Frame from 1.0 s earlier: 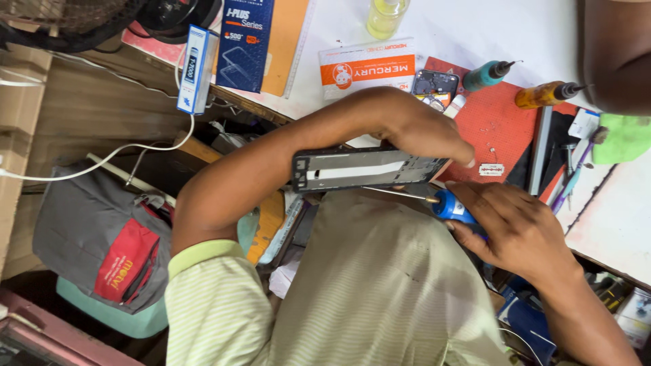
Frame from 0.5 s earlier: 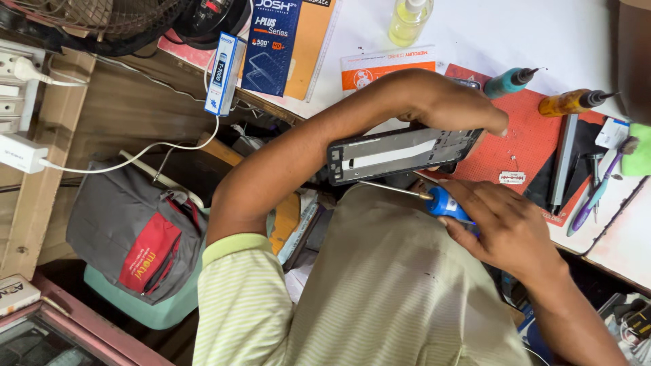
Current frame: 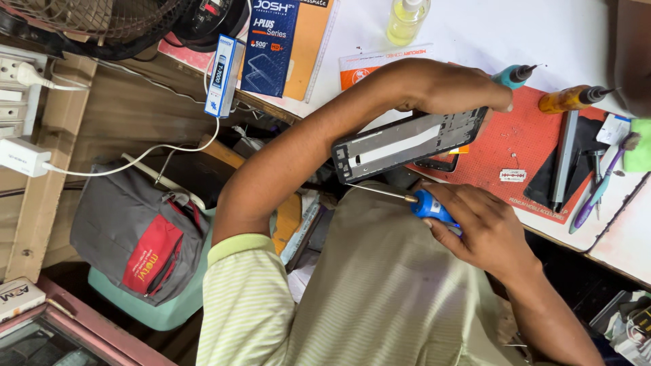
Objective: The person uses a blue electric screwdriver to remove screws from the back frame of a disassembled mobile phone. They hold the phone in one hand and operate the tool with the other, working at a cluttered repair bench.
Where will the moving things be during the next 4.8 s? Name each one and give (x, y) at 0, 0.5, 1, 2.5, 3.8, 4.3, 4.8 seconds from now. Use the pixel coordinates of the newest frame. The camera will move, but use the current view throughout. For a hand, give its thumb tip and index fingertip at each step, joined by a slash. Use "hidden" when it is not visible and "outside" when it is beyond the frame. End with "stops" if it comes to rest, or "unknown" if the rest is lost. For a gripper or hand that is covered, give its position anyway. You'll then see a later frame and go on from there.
phone frame with metal plate: (409, 143) (412, 115) (421, 101) (421, 111) (367, 104) (375, 108) (380, 114)
blue electric screwdriver: (429, 206) (435, 216) (462, 235) (454, 236) (450, 225) stops
left hand: (504, 103)/(469, 111) (489, 32)/(477, 83) outside/(472, 29) outside/(461, 31) (221, 75)/(284, 14) (231, 80)/(297, 24) (239, 87)/(306, 28)
right hand: (430, 220)/(431, 184) (433, 232)/(436, 198) (462, 251)/(471, 218) (455, 251)/(462, 213) (447, 245)/(462, 205) stops

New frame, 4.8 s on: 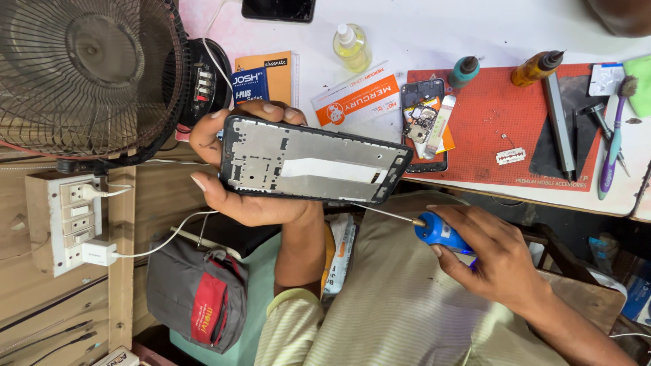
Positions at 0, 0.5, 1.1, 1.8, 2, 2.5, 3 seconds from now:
phone frame with metal plate: (313, 161) (315, 169) (330, 170) (343, 166) (346, 165) (337, 170) (367, 196)
blue electric screwdriver: (433, 229) (450, 231) (438, 228) (418, 220) (413, 221) (540, 161) (515, 122)
left hand: (194, 178)/(227, 123) (190, 191)/(225, 137) (211, 195)/(246, 138) (224, 211)/(268, 131) (230, 214)/(271, 133) (260, 154)/(301, 126) (315, 148)/(357, 140)
right hand: (439, 249)/(437, 208) (454, 251)/(455, 208) (445, 249)/(443, 208) (425, 239)/(423, 198) (420, 241)/(418, 199) (530, 167)/(553, 150) (501, 129)/(530, 112)

